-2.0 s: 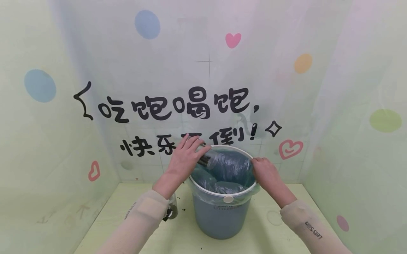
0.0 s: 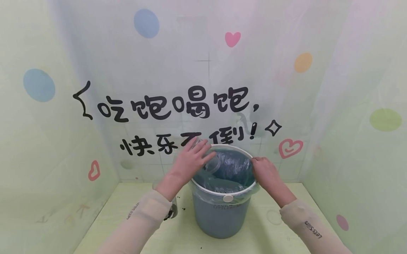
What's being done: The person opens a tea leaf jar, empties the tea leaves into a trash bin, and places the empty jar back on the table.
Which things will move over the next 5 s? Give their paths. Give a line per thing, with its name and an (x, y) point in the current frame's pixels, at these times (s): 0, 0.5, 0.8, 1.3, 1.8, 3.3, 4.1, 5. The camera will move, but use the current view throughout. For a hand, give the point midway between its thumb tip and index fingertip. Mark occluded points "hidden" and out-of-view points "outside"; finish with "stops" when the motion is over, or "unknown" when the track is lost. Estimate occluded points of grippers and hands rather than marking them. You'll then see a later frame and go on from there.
wide clear tea jar: (205, 155) (208, 159) (209, 159) (205, 156) (203, 159) (161, 154) (134, 177) (138, 199)
left hand: (200, 154) (203, 158) (204, 157) (202, 153) (198, 156) (151, 157) (127, 181) (133, 202)

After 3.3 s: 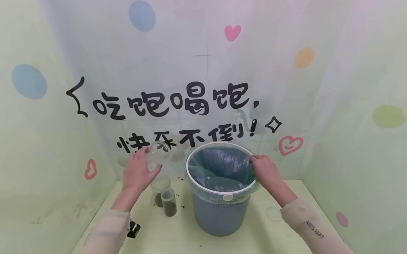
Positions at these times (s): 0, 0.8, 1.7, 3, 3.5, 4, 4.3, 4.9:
wide clear tea jar: (159, 153) (131, 177) (137, 198) (138, 206) stops
left hand: (149, 156) (125, 180) (131, 201) (130, 206) (130, 200) (135, 195) (139, 192) (145, 191)

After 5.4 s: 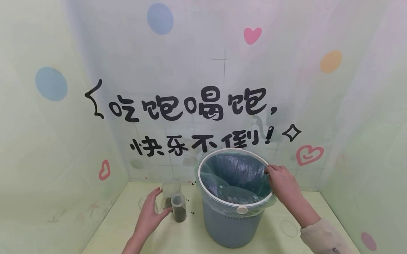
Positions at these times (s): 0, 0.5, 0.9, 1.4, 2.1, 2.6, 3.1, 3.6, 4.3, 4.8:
narrow clear tea jar: (179, 209) (179, 209) (179, 209) (179, 209) (179, 209) (179, 209) (180, 211) (179, 205) (180, 185) (185, 174)
small clear jar lid: (178, 200) (178, 200) (178, 200) (178, 200) (178, 201) (178, 200) (179, 203) (179, 195) (180, 172) (189, 160)
left hand: (161, 198) (165, 201) (168, 203) (169, 207) (173, 210) (172, 209) (174, 211) (175, 204) (176, 184) (181, 172)
right hand: (262, 174) (262, 174) (262, 174) (262, 174) (262, 174) (262, 175) (262, 174) (262, 174) (257, 170) (232, 160)

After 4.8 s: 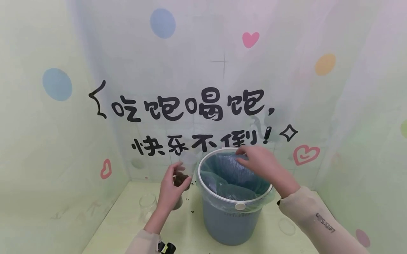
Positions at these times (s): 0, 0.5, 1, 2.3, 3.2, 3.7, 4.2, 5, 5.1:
narrow clear tea jar: (185, 171) (201, 164) (211, 163) (214, 163) stops
small clear jar lid: (189, 158) (211, 154) (223, 153) (226, 155) (227, 156) (227, 158) stops
left hand: (182, 170) (195, 165) (205, 164) (210, 164) stops
right hand: (231, 158) (210, 150) (211, 154) (216, 150) (218, 154) (219, 153) (219, 157) stops

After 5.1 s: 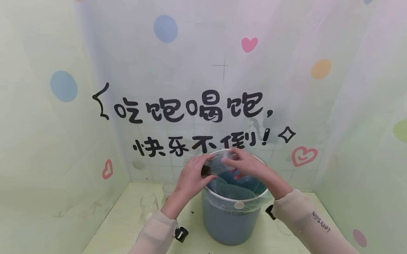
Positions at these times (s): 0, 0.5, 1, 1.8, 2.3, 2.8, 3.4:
narrow clear tea jar: (215, 165) (214, 167) (213, 166) (204, 166) (201, 167) stops
small clear jar lid: (228, 159) (228, 161) (227, 161) (242, 158) (252, 161) (265, 165) (285, 176)
left hand: (210, 166) (210, 167) (208, 166) (197, 166) (194, 166) (192, 168) (192, 169)
right hand: (218, 158) (218, 160) (219, 162) (232, 158) (242, 160) (256, 165) (275, 176)

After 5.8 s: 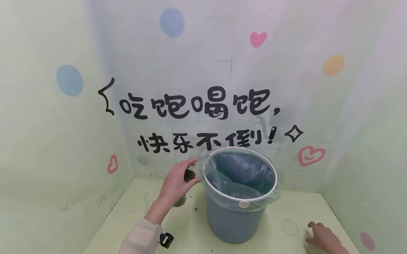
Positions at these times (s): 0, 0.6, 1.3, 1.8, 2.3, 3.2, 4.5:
narrow clear tea jar: (200, 169) (200, 169) (200, 171) (201, 169) (203, 168) (209, 160) (214, 160)
left hand: (193, 170) (192, 170) (193, 170) (194, 170) (196, 168) (202, 158) (207, 157)
right hand: (302, 234) (295, 203) (278, 167) (261, 165) (262, 174) stops

